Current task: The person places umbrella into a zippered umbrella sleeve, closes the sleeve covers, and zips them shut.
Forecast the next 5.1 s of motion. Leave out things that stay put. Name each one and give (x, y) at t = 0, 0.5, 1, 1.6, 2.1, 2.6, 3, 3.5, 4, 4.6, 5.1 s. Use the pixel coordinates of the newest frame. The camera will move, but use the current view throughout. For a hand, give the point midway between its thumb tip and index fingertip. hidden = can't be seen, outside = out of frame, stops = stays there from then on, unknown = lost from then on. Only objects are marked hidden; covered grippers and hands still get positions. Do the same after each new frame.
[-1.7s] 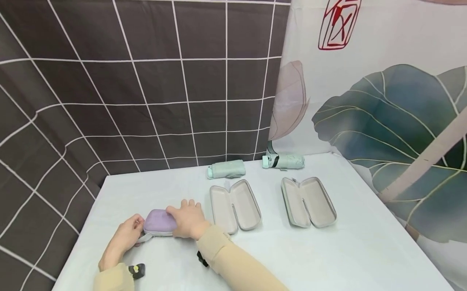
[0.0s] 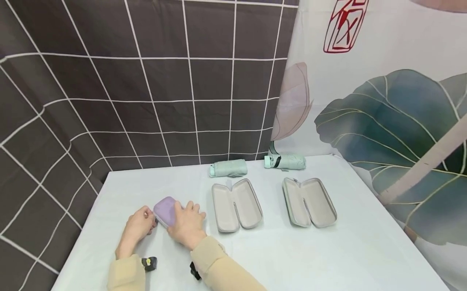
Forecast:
left hand: (153, 218) (153, 216) (154, 217) (158, 211) (161, 208) (163, 209) (165, 208) (163, 205) (166, 195) (204, 193) (218, 201)
right hand: (174, 219) (178, 215) (182, 216) (182, 216) (181, 215) (180, 216) (180, 217) (182, 215) (194, 201) (212, 180) (221, 171)

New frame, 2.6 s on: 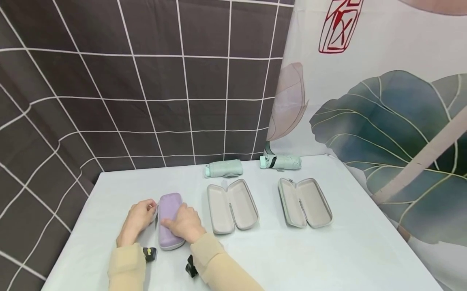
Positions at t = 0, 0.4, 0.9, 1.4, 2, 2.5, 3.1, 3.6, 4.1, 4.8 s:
left hand: (157, 210) (158, 210) (156, 207) (160, 196) (198, 194) (213, 202) (213, 206) stops
right hand: (174, 217) (174, 218) (176, 216) (188, 203) (207, 181) (216, 171) (221, 170) (225, 171) (224, 167) (228, 164)

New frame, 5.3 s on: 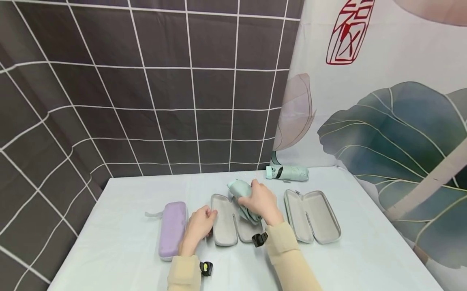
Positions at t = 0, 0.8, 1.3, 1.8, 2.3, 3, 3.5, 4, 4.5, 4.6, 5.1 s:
pale green zippered umbrella case: (236, 220) (236, 220) (236, 221) (236, 221) (238, 220) (240, 217) (240, 216) (244, 216) (250, 215) stops
folded mint green umbrella: (244, 199) (248, 216) (248, 218) (249, 217) (251, 217) (251, 217) (251, 217) (251, 217) hidden hidden hidden
left hand: (216, 216) (216, 217) (217, 217) (217, 217) (217, 217) (221, 214) (226, 201) (240, 202) (253, 208) (255, 208) (262, 211)
right hand: (249, 194) (254, 210) (251, 209) (250, 207) (263, 209) (263, 213) stops

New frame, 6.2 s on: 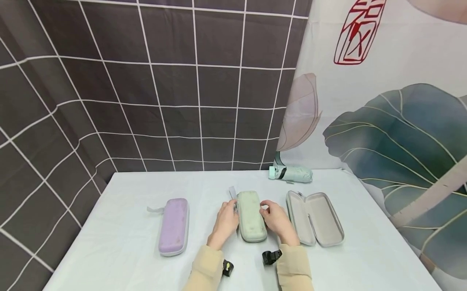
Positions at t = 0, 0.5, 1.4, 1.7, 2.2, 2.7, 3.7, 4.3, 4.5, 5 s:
pale green zippered umbrella case: (251, 217) (251, 216) (251, 217) (249, 218) (246, 217) (242, 214) (240, 214) (238, 217) stops
left hand: (239, 208) (238, 216) (238, 218) (237, 222) (230, 225) (220, 221) (216, 217) stops
right hand: (264, 207) (258, 205) (255, 217) (254, 219) (253, 219) (248, 219) (242, 222) (238, 223) (238, 224) (244, 224)

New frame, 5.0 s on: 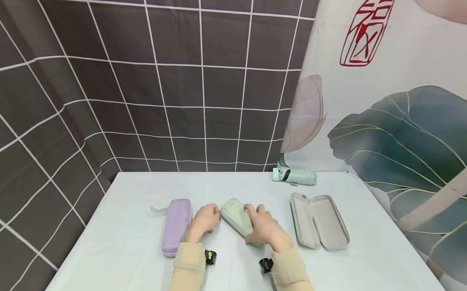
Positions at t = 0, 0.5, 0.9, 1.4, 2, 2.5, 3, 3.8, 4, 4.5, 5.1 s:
left hand: (222, 216) (222, 214) (224, 216) (228, 217) (228, 218) (228, 220) (228, 227) (228, 229) (228, 229) (229, 223) (226, 221)
right hand: (248, 225) (247, 226) (245, 223) (243, 222) (240, 222) (239, 219) (240, 218) (243, 216) (242, 217) (247, 226) (247, 226)

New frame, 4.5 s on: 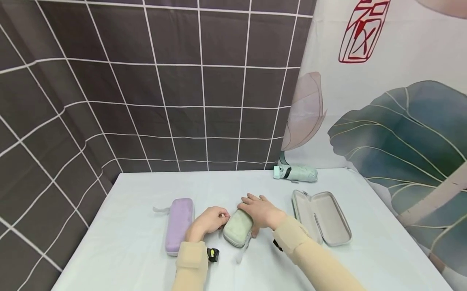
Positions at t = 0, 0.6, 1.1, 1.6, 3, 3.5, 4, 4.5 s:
left hand: (232, 221) (229, 219) (227, 218) (224, 216) (221, 211) stops

